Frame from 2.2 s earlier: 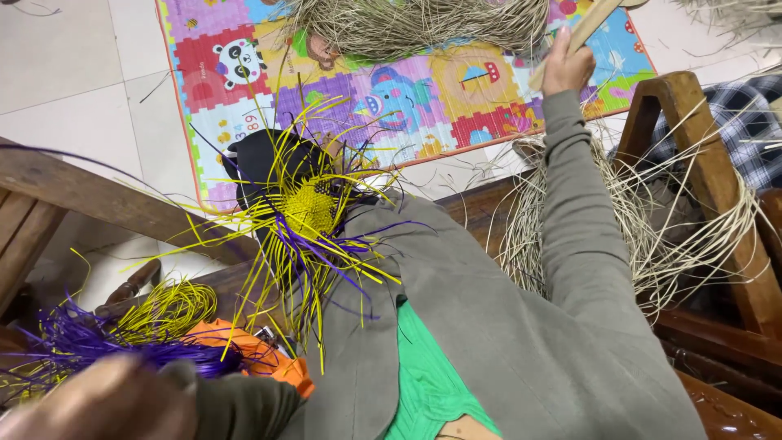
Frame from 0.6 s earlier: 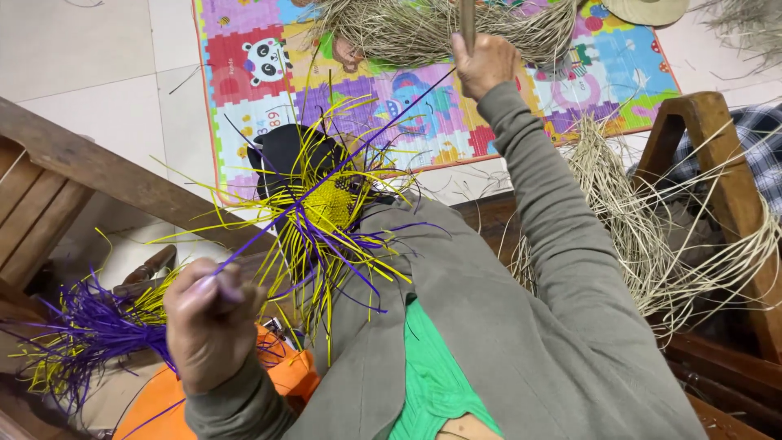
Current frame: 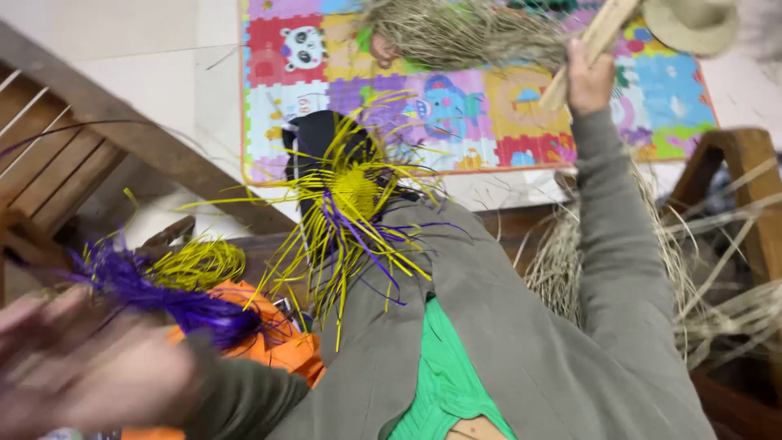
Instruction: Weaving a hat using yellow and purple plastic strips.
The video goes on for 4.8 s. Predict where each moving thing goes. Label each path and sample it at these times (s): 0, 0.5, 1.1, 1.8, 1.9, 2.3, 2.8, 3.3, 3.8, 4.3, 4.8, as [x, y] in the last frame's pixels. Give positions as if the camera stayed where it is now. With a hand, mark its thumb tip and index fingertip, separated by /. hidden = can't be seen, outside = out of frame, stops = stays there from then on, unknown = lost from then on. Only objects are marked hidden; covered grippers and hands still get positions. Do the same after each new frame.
flat wooden stick: [590, 46] [408, 129] [398, 165] [411, 98] [426, 73] [548, 5] [564, 236] [422, 239] [503, 59] [499, 152] [383, 186]
single purple plastic strip: [86, 123] [367, 171] [384, 175] [400, 179] [406, 165] hidden hidden hidden [400, 210] [409, 192] [404, 229]
left hand: [37, 362]/[44, 315] [405, 192]/[401, 184] [375, 209]/[368, 193] [387, 232]/[384, 250] [385, 234]/[382, 251] [356, 229]/[360, 246] [338, 197]/[340, 217] [385, 225]/[386, 244] [381, 237]/[378, 261] [390, 239]/[384, 246] [400, 237]/[400, 240]
right hand: [570, 45]/[569, 63] [391, 131]/[375, 156] [386, 188]/[393, 167] [401, 108]/[398, 84] [415, 85]/[429, 79] [517, 19]/[530, 29] [507, 225]/[471, 193] [391, 229]/[395, 212] [470, 64]/[491, 58] [480, 177]/[461, 153] [382, 188]/[398, 184]

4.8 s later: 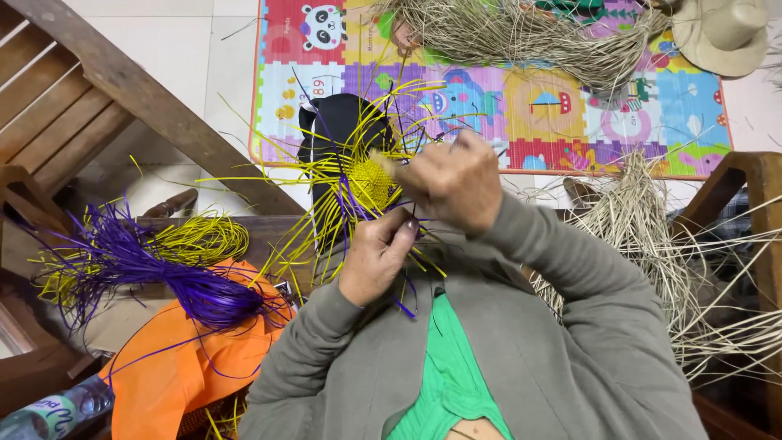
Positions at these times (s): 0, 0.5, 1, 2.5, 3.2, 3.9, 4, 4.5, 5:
flat wooden stick: [401, 175] [547, 65] hidden hidden hidden hidden hidden hidden hidden
yellow and purple partly woven hat: [369, 183] [369, 183] [369, 183] [353, 174] [349, 179] [358, 175] stops
single purple plastic strip: [418, 220] [358, 196] [294, 169] [320, 180] [312, 188] [325, 182] [327, 181] [338, 174] [336, 183]
left hand: [413, 229]/[412, 232] [365, 244]/[369, 261] [301, 220]/[309, 212] [306, 194]/[307, 195] [279, 211]/[278, 210] [295, 209]/[296, 206] [305, 201]/[304, 196] [326, 189]/[322, 183] [319, 209]/[318, 218]
right hand: [400, 177]/[417, 174] [532, 78]/[546, 93] [513, 256]/[518, 248] [360, 165]/[339, 147] [350, 168]/[341, 161] [352, 165]/[351, 155] [351, 164]/[350, 155] [349, 161]/[349, 152] [356, 162]/[358, 153]

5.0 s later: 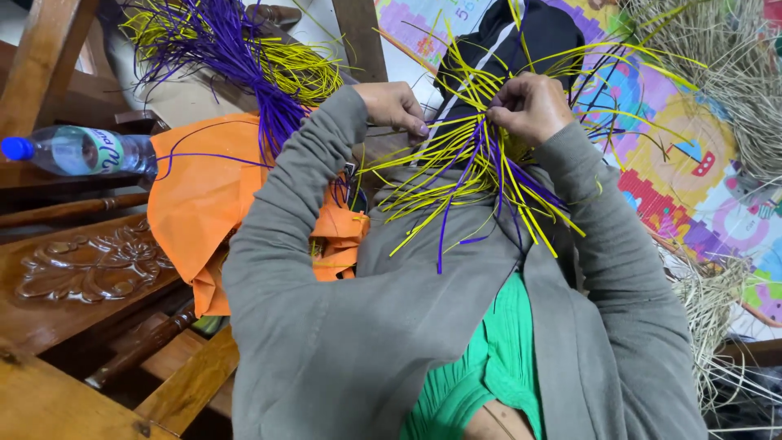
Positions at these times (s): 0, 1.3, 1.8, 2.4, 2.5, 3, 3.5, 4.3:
yellow and purple partly woven hat: [491, 132] [496, 132] [487, 140] [479, 149] [478, 147] [474, 111] [469, 94] [483, 111]
left hand: [426, 134]/[415, 141] [416, 134]/[417, 138] [432, 119]/[433, 112] [466, 130]/[462, 128] [466, 129]/[463, 129] [453, 106]/[453, 111] [446, 90]/[443, 98] [465, 99]/[458, 103]
right hand: [493, 113]/[499, 104] [498, 112]/[506, 104] [486, 121]/[493, 114] [481, 129]/[488, 122] [480, 129]/[486, 123] [483, 117]/[483, 100] [468, 111]/[461, 87] [483, 105]/[492, 97]

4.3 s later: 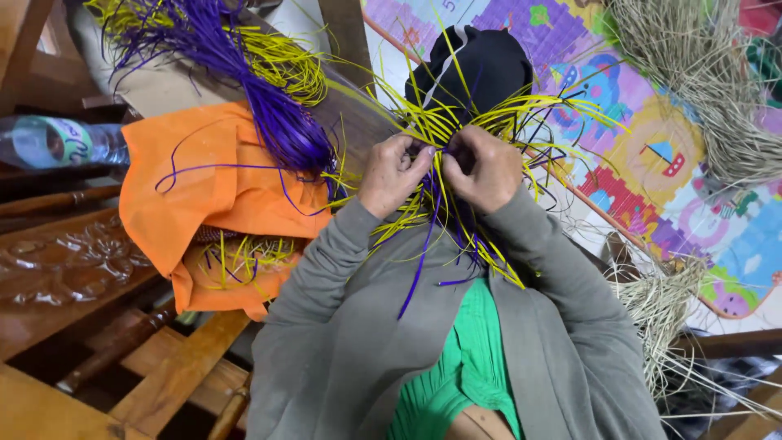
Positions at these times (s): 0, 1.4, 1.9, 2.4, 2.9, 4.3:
left hand: [430, 150]/[425, 150] [443, 153]/[435, 156] [443, 157]/[444, 152] [447, 158]/[442, 150] [450, 154]/[444, 143] [446, 145]/[447, 141]
right hand: [446, 158]/[456, 151] [459, 161]/[462, 151] [458, 166]/[458, 153] [460, 156]/[460, 145] [470, 159]/[470, 146] [446, 175]/[444, 163]

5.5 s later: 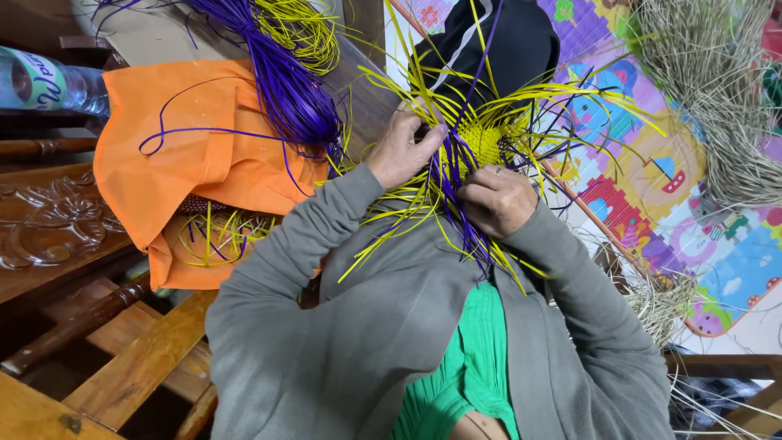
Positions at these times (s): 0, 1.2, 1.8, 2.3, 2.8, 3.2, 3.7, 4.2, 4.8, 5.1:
yellow and purple partly woven hat: [470, 149] [455, 153] stops
left hand: [443, 130]/[439, 126] [440, 146]/[432, 136] [441, 144]/[441, 140] [435, 137]/[434, 146] [435, 147]/[438, 145] [442, 141]/[442, 139] [436, 145]/[440, 138] [440, 145]/[441, 134] [445, 148]/[438, 144] [444, 148]/[440, 142]
right hand: [467, 205]/[463, 196] [456, 156]/[457, 144] [452, 149]/[458, 138] [455, 153]/[451, 141] [454, 152]/[449, 138] [450, 164]/[459, 151] [447, 166]/[458, 155] [457, 168]/[461, 155] [454, 122]/[463, 115] [457, 128]/[471, 124]

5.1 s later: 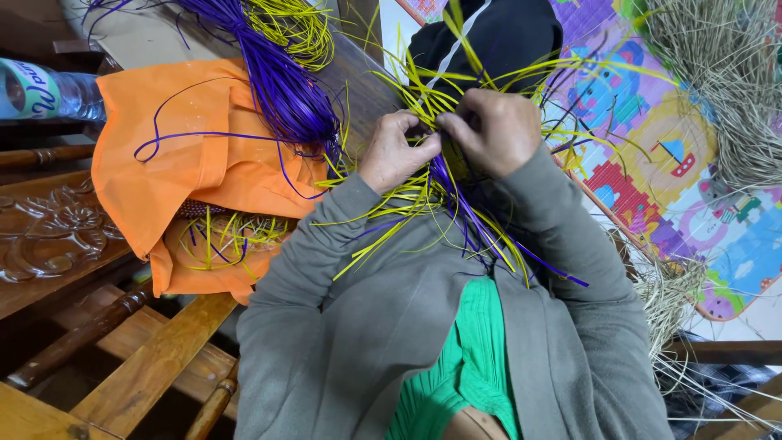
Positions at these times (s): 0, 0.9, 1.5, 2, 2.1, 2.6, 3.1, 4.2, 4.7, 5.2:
right hand: [450, 117]/[465, 113] [447, 140]/[450, 126] [446, 133]/[445, 118] [459, 155]/[456, 143] [458, 160]/[453, 149] [453, 157]/[452, 145] [446, 147]/[443, 134] [446, 156]/[442, 140] [445, 129]/[453, 117] [437, 184]/[453, 172]

